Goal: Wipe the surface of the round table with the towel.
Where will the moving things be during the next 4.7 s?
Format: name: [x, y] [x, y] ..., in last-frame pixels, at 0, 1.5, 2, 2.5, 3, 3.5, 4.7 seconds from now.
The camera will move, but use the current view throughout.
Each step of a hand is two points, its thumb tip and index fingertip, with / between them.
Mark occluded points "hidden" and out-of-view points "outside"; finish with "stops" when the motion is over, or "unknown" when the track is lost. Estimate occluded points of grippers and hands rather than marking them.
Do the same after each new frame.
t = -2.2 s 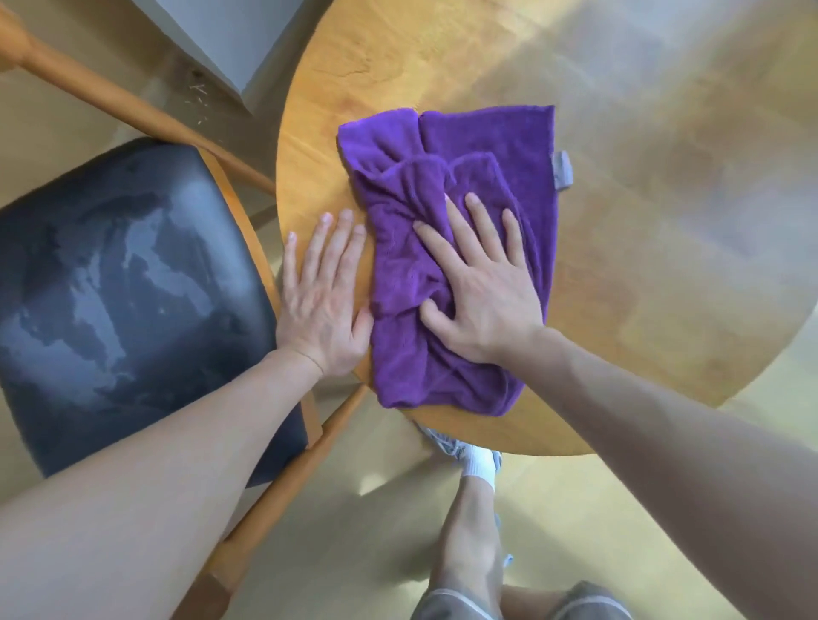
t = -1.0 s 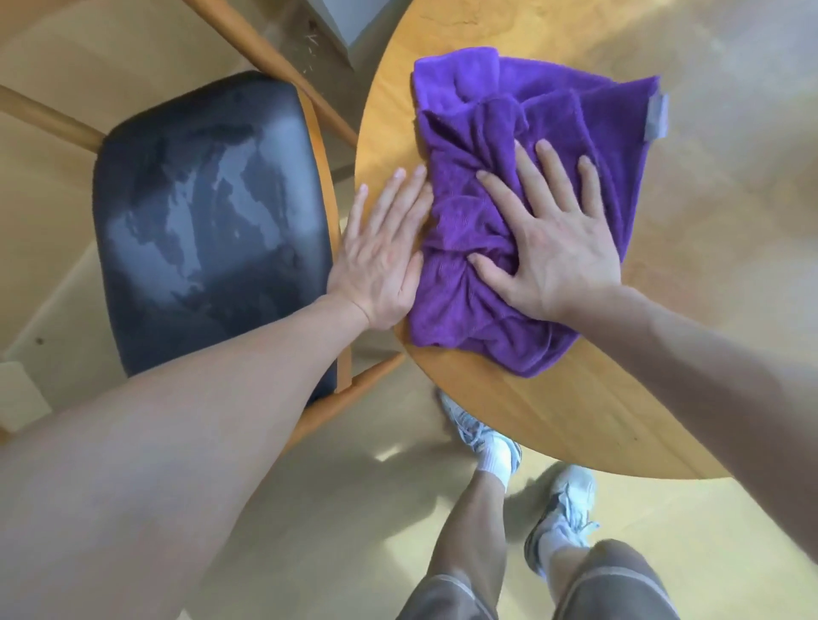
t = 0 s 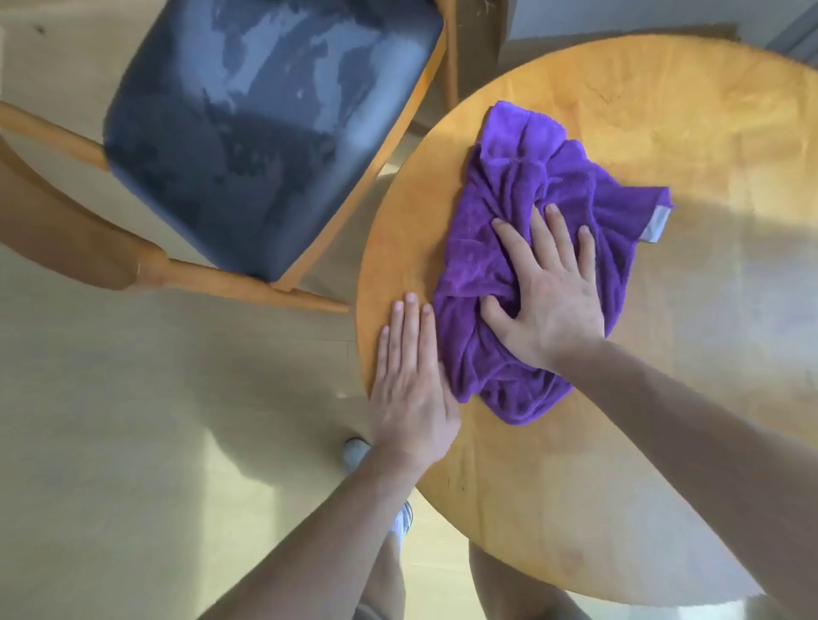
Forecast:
purple towel: [537, 256] [496, 189] [507, 184] [487, 187] [531, 195] [554, 172] [613, 129]
left hand: [432, 370]/[419, 309] [444, 395]/[427, 334] [443, 395]/[426, 333] [445, 393]/[429, 330] [444, 349]/[440, 305] [489, 287]/[477, 247] [487, 287]/[484, 221]
right hand: [486, 293]/[505, 220] [426, 202]/[448, 141] [444, 183]/[463, 131] [428, 200]/[439, 142] [496, 220]/[488, 166] [477, 175]/[510, 131] [576, 112]/[596, 66]

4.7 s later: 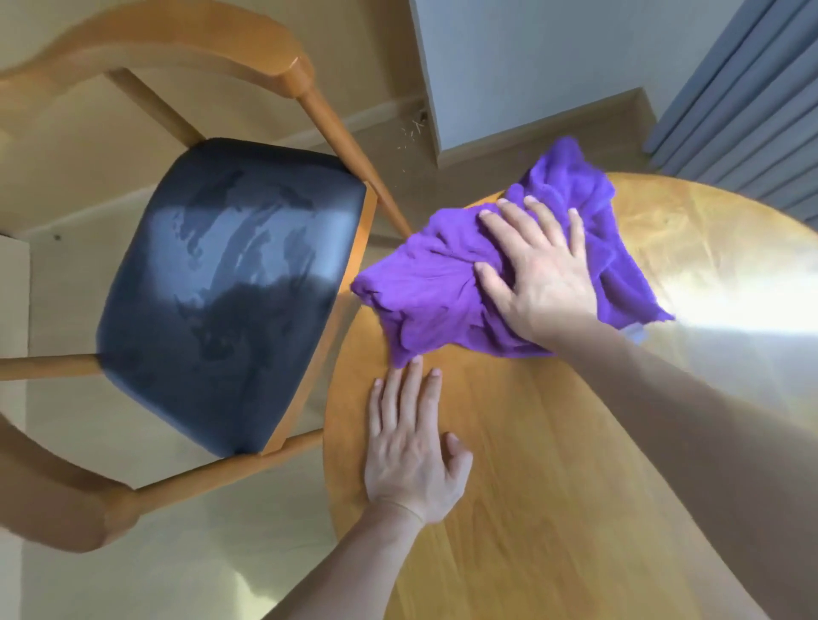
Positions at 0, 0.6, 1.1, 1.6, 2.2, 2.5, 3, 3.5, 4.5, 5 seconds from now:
purple towel: [524, 266] [591, 259] [594, 267] [500, 303] [519, 334] [664, 290] [705, 319] [616, 396] [698, 322] [678, 319]
left hand: [448, 441]/[431, 372] [445, 439]/[430, 370] [443, 438]/[429, 369] [445, 440]/[429, 386] [442, 437]/[423, 386] [445, 434]/[427, 368] [444, 434]/[426, 369] [445, 444]/[428, 373] [580, 383]/[577, 305] [581, 382]/[575, 305]
right hand: [485, 262]/[493, 216] [555, 252]/[570, 203] [567, 270]/[583, 209] [502, 336]/[472, 277] [521, 367]/[499, 314] [607, 283]/[648, 215] [688, 339]/[686, 267] [634, 430]/[604, 363] [646, 329]/[648, 269] [628, 317]/[688, 229]

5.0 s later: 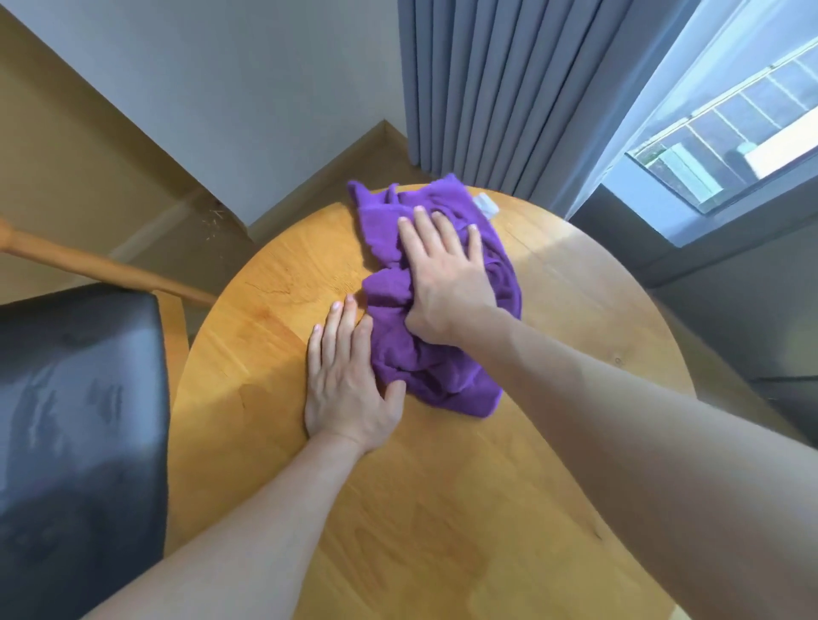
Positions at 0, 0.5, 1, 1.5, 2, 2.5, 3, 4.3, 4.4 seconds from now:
purple towel: [438, 291] [498, 269] [538, 270] [535, 293] [534, 323] [519, 337] [539, 372] [606, 392] [605, 394]
left hand: [393, 378]/[364, 317] [383, 373]/[365, 316] [383, 372]/[366, 313] [383, 374]/[364, 314] [379, 373]/[362, 315] [379, 372]/[360, 314] [382, 376]/[370, 312] [503, 412]/[501, 333] [503, 412]/[502, 334]
right hand: [405, 308]/[408, 224] [471, 268]/[485, 199] [530, 289]/[551, 225] [538, 306]/[539, 245] [552, 332]/[557, 276] [542, 348]/[538, 293] [559, 383]/[555, 325] [588, 428]/[590, 349] [620, 431]/[603, 360]

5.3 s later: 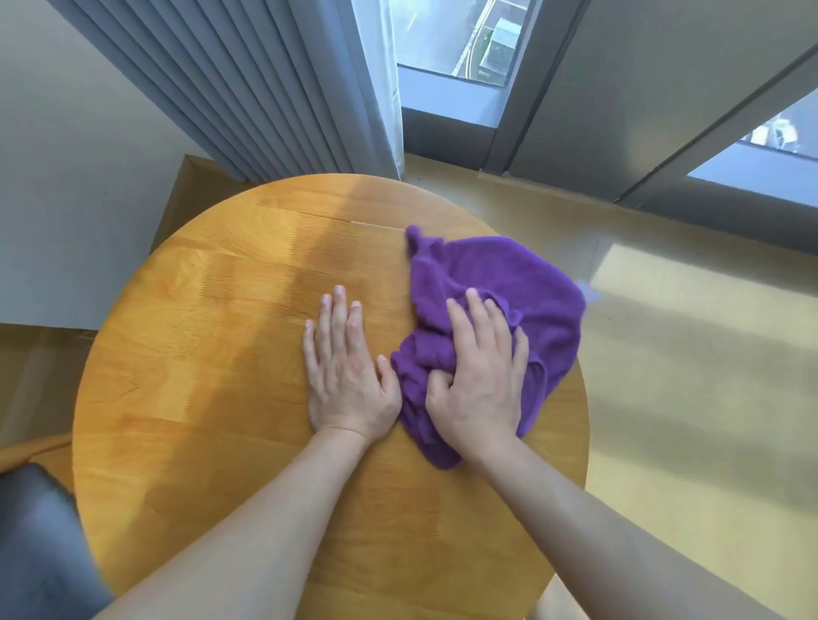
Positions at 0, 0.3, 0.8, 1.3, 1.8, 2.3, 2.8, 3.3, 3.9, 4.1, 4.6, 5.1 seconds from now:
purple towel: [483, 332] [489, 320] [500, 353] [504, 431] [506, 506] [519, 417] [515, 464] [503, 526] [497, 513] [504, 486] [508, 492] [450, 572]
left hand: [380, 360]/[350, 302] [383, 352]/[351, 302] [390, 358]/[361, 301] [400, 433]/[398, 357] [399, 496]/[385, 425] [402, 497]/[384, 423] [398, 495]/[382, 421] [394, 490]/[383, 422] [388, 497]/[382, 423] [395, 492]/[384, 423] [338, 529]/[347, 463] [291, 547]/[299, 475]
right hand: [445, 374]/[453, 304] [490, 338]/[472, 278] [489, 365]/[486, 301] [502, 456]/[482, 391] [496, 561]/[494, 484] [515, 426]/[527, 368] [514, 499]/[501, 428] [492, 568]/[486, 494] [477, 566]/[487, 486] [500, 520]/[498, 455] [501, 524]/[502, 457] [403, 614]/[446, 539]

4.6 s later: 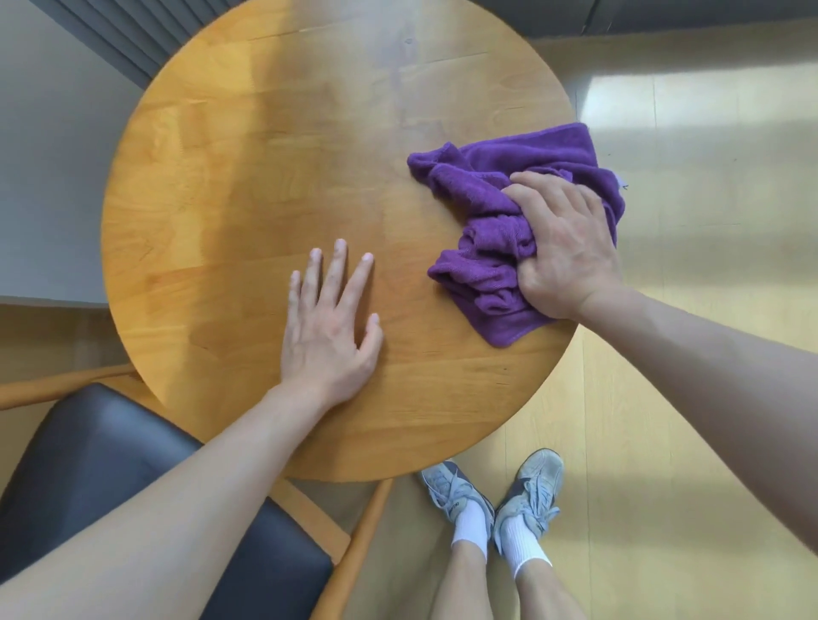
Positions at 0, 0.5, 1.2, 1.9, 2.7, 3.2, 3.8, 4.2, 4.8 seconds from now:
purple towel: [521, 224] [486, 317] [420, 311] [442, 250] [423, 282] [409, 237] [345, 145] [353, 153] [373, 338]
left hand: [370, 315]/[361, 252] [332, 342]/[320, 280] [335, 346]/[322, 284] [337, 346]/[325, 284] [337, 355]/[322, 286] [339, 349]/[323, 303] [342, 351]/[321, 283] [318, 266]/[256, 254] [287, 405]/[268, 418]
right hand: [522, 253]/[507, 197] [452, 368]/[474, 293] [411, 369]/[395, 303] [444, 265]/[427, 205] [394, 344]/[411, 270] [379, 300]/[402, 227] [350, 181]/[329, 128] [364, 206]/[346, 155] [392, 318]/[387, 306]

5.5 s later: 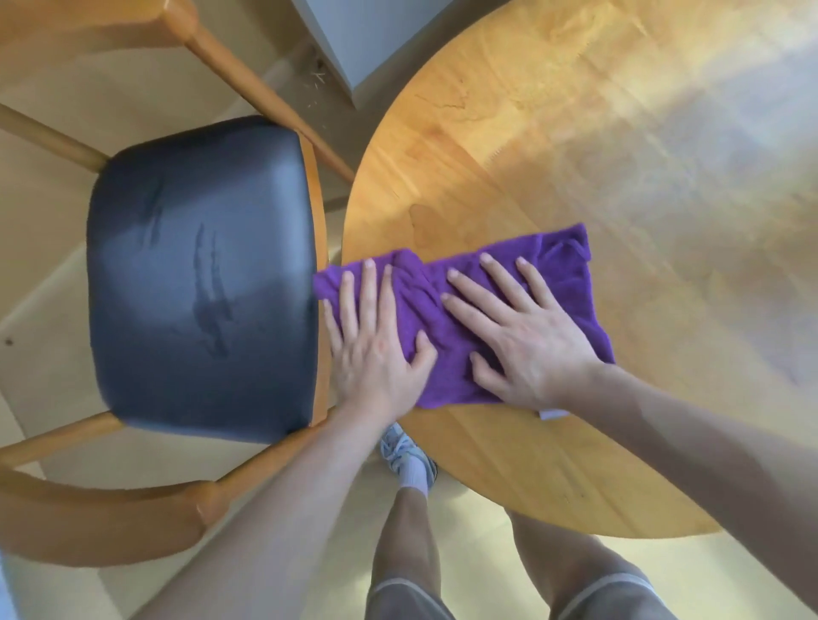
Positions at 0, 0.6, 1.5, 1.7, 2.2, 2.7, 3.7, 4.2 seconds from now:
purple towel: [463, 322] [501, 377] [460, 305] [464, 224] [649, 106] [774, 203] [588, 439] [568, 420]
left hand: [417, 336]/[384, 272] [460, 402]/[439, 337] [412, 315]/[400, 241] [413, 229]/[401, 158] [605, 95]/[609, 17] [769, 164]/[817, 86] [545, 453]/[560, 380] [511, 452]/[546, 370]
right hand: [476, 354]/[452, 293] [532, 422]/[510, 360] [479, 335]/[449, 277] [482, 251]/[457, 190] [677, 132]/[706, 64] [775, 237]/outside [593, 478]/[609, 410] [592, 472]/[582, 394]

